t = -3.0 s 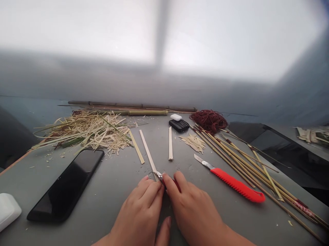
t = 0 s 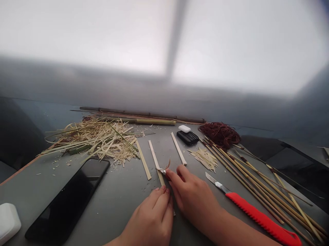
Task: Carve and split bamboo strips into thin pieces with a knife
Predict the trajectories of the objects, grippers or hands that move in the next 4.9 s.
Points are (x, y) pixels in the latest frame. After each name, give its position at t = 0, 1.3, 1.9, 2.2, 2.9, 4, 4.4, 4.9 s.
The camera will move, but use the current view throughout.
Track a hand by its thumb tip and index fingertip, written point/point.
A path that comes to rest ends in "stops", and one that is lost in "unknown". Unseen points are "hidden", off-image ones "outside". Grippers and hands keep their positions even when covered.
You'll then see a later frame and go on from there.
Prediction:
craft knife with dark red handle: (169, 176) (156, 144) (170, 169) (165, 164) (155, 143) (159, 151) (156, 142) (156, 145)
right hand: (173, 183)/(166, 173) (156, 144)/(154, 142) (168, 169)/(163, 165) (163, 164)/(161, 161) (154, 142)/(153, 141) (157, 151)/(156, 150) (155, 142)/(155, 141) (155, 145)/(153, 145)

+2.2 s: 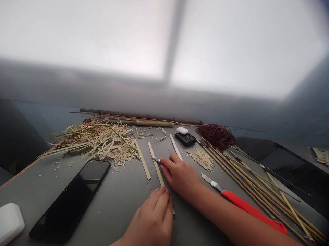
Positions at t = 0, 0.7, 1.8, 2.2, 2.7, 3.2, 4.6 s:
flat bamboo strip with green back: (158, 172) (158, 172) (158, 173) (158, 172) (159, 174) (162, 174) (168, 198)
craft knife with dark red handle: (164, 164) (155, 144) (158, 152) (156, 143) (156, 146) (176, 156) (195, 159)
left hand: (167, 210)/(173, 198) (167, 206)/(172, 197) (167, 212)/(172, 196) (166, 207)/(171, 197) (166, 207)/(171, 198) (174, 216)/(181, 205) (164, 167)/(155, 168)
right hand: (163, 165)/(160, 162) (153, 143)/(152, 142) (157, 151)/(156, 151) (155, 143)/(154, 143) (155, 146)/(153, 146) (171, 157)/(167, 153) (196, 158)/(189, 157)

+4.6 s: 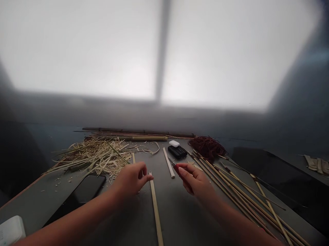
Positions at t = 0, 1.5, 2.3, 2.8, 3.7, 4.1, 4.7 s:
flat bamboo strip with green back: (155, 207) (157, 196) (156, 197) (155, 196) (155, 197) (157, 198) (156, 202)
craft knife with dark red handle: (179, 169) (158, 179) (159, 170) (158, 170) (152, 174) (151, 168) (170, 155)
left hand: (153, 178)/(145, 179) (159, 215)/(165, 210) (163, 217)/(164, 210) (162, 215)/(164, 213) (157, 217)/(161, 217) (163, 220)/(164, 221) (176, 244)/(171, 244)
right hand: (178, 168)/(175, 168) (161, 183)/(155, 177) (156, 169)/(152, 169) (156, 170)/(154, 170) (151, 175)/(148, 172) (150, 168)/(147, 165) (165, 154)/(164, 152)

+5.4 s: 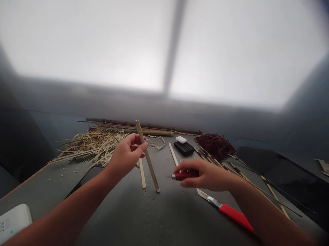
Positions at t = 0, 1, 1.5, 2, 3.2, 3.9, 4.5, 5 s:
flat bamboo strip with green back: (147, 156) (159, 179) (158, 184) (159, 184) (159, 182) (159, 182) (160, 183) (162, 180)
craft knife with dark red handle: (184, 176) (194, 213) (192, 217) (192, 218) (194, 220) (189, 223) (185, 221) (183, 223)
left hand: (151, 142)/(147, 141) (162, 166)/(160, 169) (158, 170)/(158, 170) (158, 169)/(159, 170) (160, 168)/(161, 169) (161, 169)/(160, 171) (161, 171)/(161, 174) (163, 171)/(163, 174)
right hand: (181, 184)/(176, 176) (196, 219)/(187, 222) (195, 224)/(189, 231) (196, 225)/(189, 233) (195, 225)/(192, 234) (193, 227)/(194, 235) (190, 224)/(191, 229) (192, 228)/(188, 235)

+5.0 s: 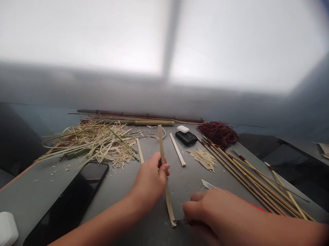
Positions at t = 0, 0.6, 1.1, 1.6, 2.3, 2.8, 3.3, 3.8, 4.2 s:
flat bamboo strip with green back: (165, 174) (143, 147) (138, 135) (140, 164) (140, 172) (137, 176) (138, 175) (139, 174) (140, 172)
craft knife with dark red handle: (190, 221) (191, 185) (178, 178) (190, 189) (200, 180) stops
left hand: (165, 165)/(166, 168) (148, 145)/(149, 148) (143, 132)/(142, 134) (141, 160)/(142, 163) (144, 167)/(152, 175) (154, 173)/(157, 186) (163, 181)/(160, 185) (163, 181)/(160, 188) (172, 194)/(160, 186)
right hand: (200, 226)/(197, 233) (188, 190)/(181, 188) (186, 186)/(179, 187) (189, 189)/(187, 189) (168, 213)/(167, 205) (173, 209)/(177, 218) (172, 208)/(179, 219) (172, 213)/(169, 205) (171, 216)/(173, 211)

